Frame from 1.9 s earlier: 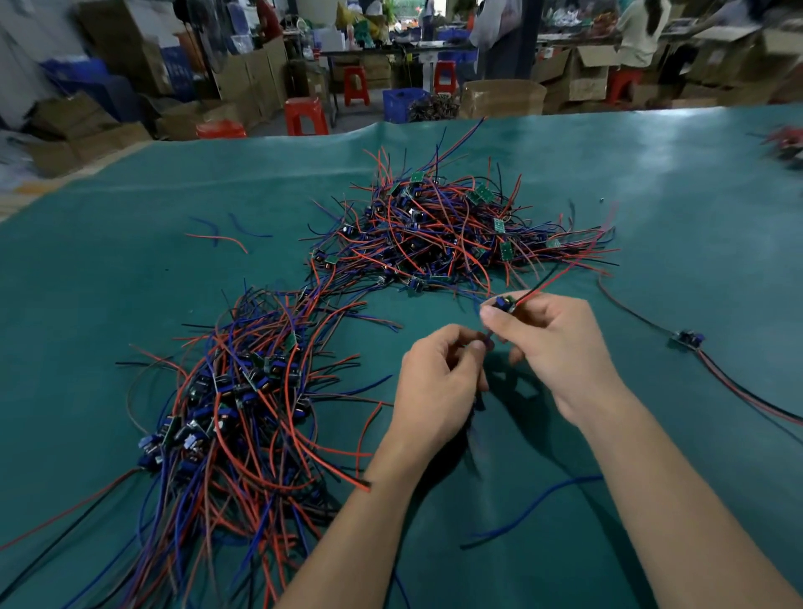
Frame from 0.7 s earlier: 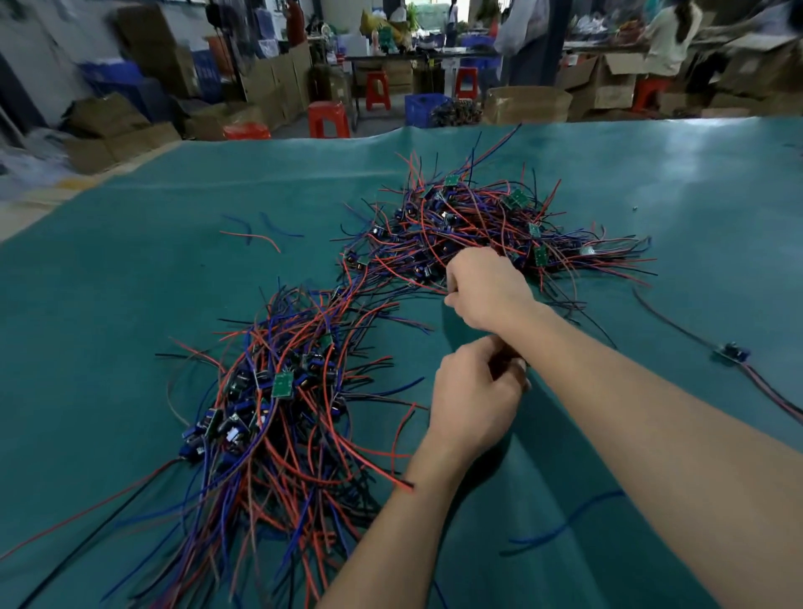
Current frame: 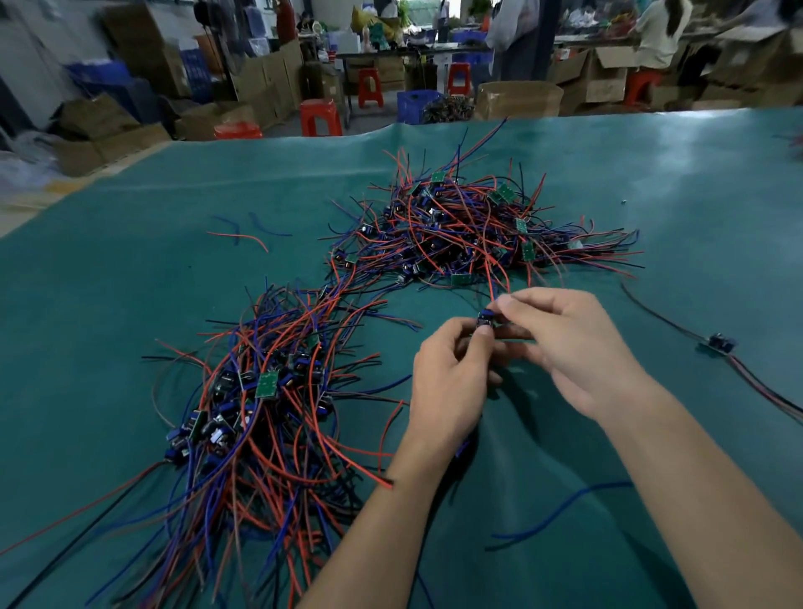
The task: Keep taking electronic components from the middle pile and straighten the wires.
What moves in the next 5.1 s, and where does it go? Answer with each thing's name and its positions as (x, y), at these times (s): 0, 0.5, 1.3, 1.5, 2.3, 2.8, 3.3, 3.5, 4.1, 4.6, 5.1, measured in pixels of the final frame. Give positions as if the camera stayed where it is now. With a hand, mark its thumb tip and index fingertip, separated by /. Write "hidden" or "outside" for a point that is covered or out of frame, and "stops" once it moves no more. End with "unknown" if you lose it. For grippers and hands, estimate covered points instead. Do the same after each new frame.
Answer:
small circuit board with wires: (488, 319) (502, 327) (494, 324) (496, 323) (295, 338) hidden hidden hidden hidden hidden hidden
small circuit board with wires: hidden hidden hidden hidden hidden (462, 286) (506, 325) (495, 335) (496, 328) (525, 344) (507, 320)
left hand: (487, 331)/(497, 339) (492, 341)/(508, 355) (484, 339)/(498, 352) (487, 339)/(499, 352) (499, 356)/(509, 383) (500, 357)/(510, 362) (466, 312)/(497, 336) (470, 300)/(511, 356) (504, 343)/(508, 354) (523, 363)/(521, 372) (511, 338)/(518, 363)
right hand: (495, 301)/(491, 316) (511, 308)/(511, 311) (541, 307)/(541, 315) (490, 326)/(494, 328) (316, 246)/(356, 272) (461, 294)/(459, 280) (504, 343)/(498, 312) (510, 343)/(490, 321) (510, 316)/(514, 311) (604, 270)/(607, 277) (495, 326)/(498, 344)

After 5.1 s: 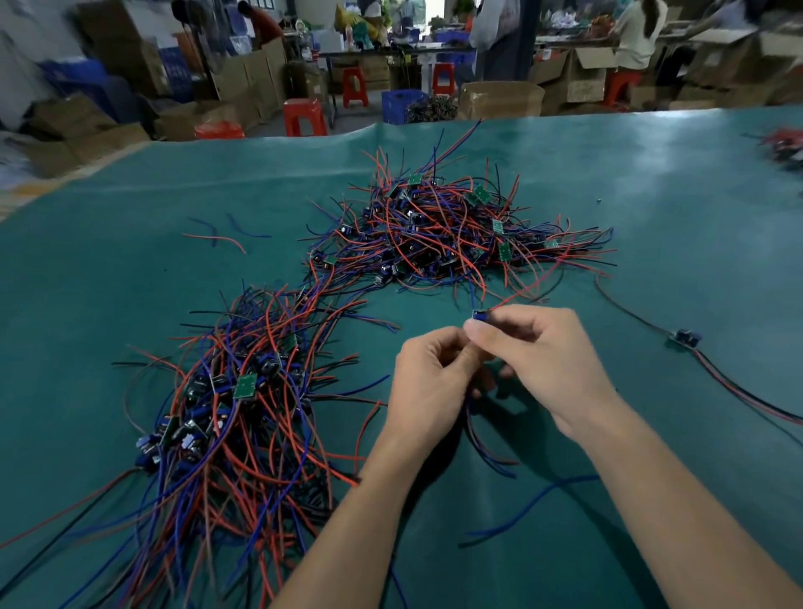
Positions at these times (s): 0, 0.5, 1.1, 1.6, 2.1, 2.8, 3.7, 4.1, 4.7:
small circuit board with wires: (481, 319) (315, 184) (238, 358) stops
small circuit board with wires: hidden hidden hidden hidden (435, 283) (470, 332) (463, 323) (464, 327) (486, 326)
left hand: (485, 336)/(492, 361) (483, 351)/(494, 372) (472, 351)/(485, 354) (472, 353)/(486, 354) (469, 354)/(484, 352) (438, 316)/(465, 329) (463, 336)/(465, 329) (452, 337)/(461, 333) (447, 342)/(480, 331)
right hand: (468, 325)/(472, 343) (281, 172)/(300, 227) (430, 281)/(423, 262) (427, 280)/(428, 270) (429, 282)/(430, 281) (489, 339)/(465, 325) (476, 322)/(477, 304) (476, 321)/(476, 333) (485, 309)/(490, 323)

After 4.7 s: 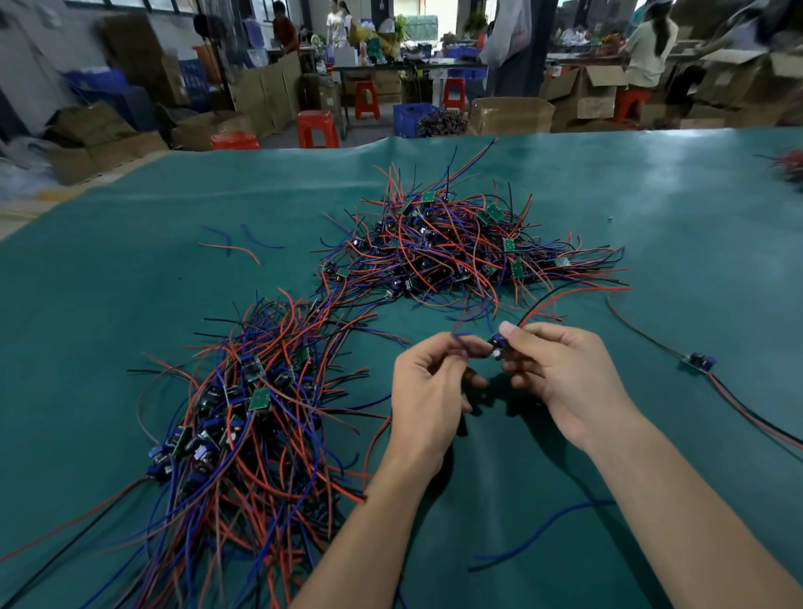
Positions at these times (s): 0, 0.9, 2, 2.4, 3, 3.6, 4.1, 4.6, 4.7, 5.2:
small circuit board with wires: (498, 344) (503, 350) (506, 333) (643, 280) hidden hidden hidden hidden hidden hidden
small circuit board with wires: hidden hidden hidden hidden hidden hidden (415, 264) (461, 421) (468, 422) (503, 338)
left hand: (458, 359)/(493, 350) (507, 366)/(510, 383) (496, 363)/(503, 381) (518, 377)/(517, 392) (482, 379)/(477, 389) (488, 375)/(500, 376) (431, 329)/(451, 344) (445, 345)/(456, 341) (451, 348)/(463, 339) (476, 340)/(480, 348)
right hand: (497, 327)/(502, 341) (501, 322)/(504, 343) (495, 334)/(494, 340) (653, 244)/(656, 256) (310, 316)/(332, 319) (430, 302)/(419, 306) (499, 355)/(491, 360) (480, 427)/(471, 418) (473, 352)/(485, 368) (503, 333)/(509, 326)

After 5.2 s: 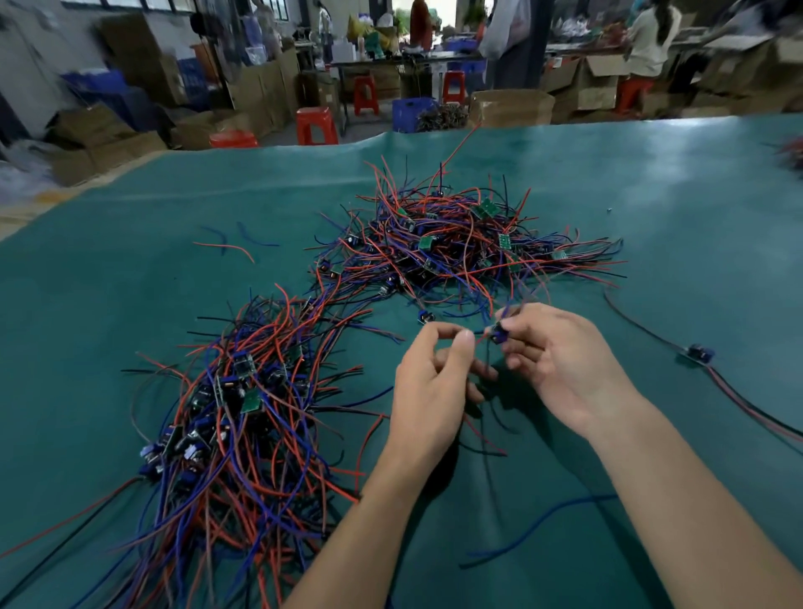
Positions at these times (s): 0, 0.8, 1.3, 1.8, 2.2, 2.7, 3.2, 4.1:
small circuit board with wires: (497, 333) (513, 353) (482, 331) (635, 185) (229, 387) (229, 387) hidden hidden
small circuit board with wires: (425, 318) (425, 318) (425, 318) (425, 318) (425, 318) (450, 316) (472, 348) (484, 338)
left hand: (469, 335)/(473, 343) (491, 360)/(505, 370) (469, 344)/(483, 352) (485, 354)/(495, 371) (469, 361)/(475, 380) (436, 330)/(449, 347) (464, 359)/(482, 367) (467, 352)/(486, 367)
right hand: (497, 328)/(502, 320) (554, 290)/(555, 299) (474, 326)/(476, 341) (616, 183)/(611, 175) (306, 276)/(341, 287) (445, 324)/(462, 322) (470, 328)/(468, 340) (649, 273)/(655, 290)

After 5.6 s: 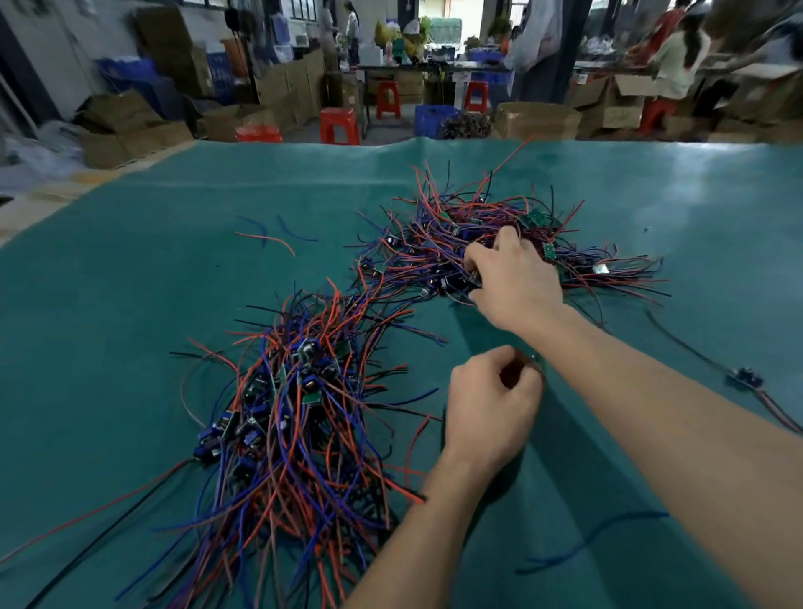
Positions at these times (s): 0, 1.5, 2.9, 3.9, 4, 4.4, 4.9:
small circuit board with wires: (476, 272) (516, 343) (547, 356) (528, 346) (548, 326) (622, 134) (278, 355)
left hand: (528, 369)/(529, 386) (525, 350)/(522, 355) (534, 365)/(546, 369) (517, 351)/(523, 361) (527, 357)/(532, 372) stops
right hand: (481, 288)/(477, 261) (525, 341)/(506, 332) (548, 338)/(551, 340) (523, 337)/(523, 350) (541, 330)/(541, 331) (602, 137)/(596, 139) (475, 276)/(469, 244)

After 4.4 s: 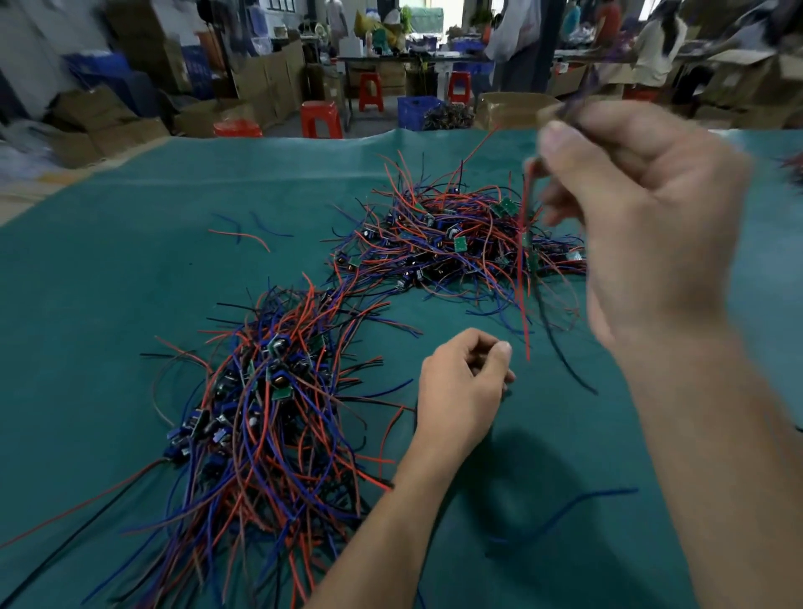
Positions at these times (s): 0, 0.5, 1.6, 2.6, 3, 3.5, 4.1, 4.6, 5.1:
small circuit board with wires: (561, 118) (247, 352) (247, 352) (247, 352) (247, 352) hidden hidden hidden hidden
small green circuit board with long wires: (460, 244) hidden (506, 331) (491, 322) (585, 275) (245, 275) (186, 404) stops
small circuit board with wires: hidden hidden hidden hidden hidden hidden (413, 283) (465, 271) (565, 314)
left hand: (501, 345)/(508, 362) (498, 347)/(505, 359) (511, 328)/(518, 364) (483, 339)/(494, 353) (510, 353)/(520, 374) (492, 358)/(501, 368) (491, 348)/(496, 364) (491, 355)/(502, 355) (490, 326)/(503, 355)
right hand: (547, 122)/(540, 125) (448, 266)/(442, 235) (513, 329)/(506, 309) (555, 309)/(552, 322) (562, 280)/(560, 300) (241, 201)/(322, 272) (413, 286)/(409, 286) (466, 261)/(463, 266) (547, 297)/(550, 303)

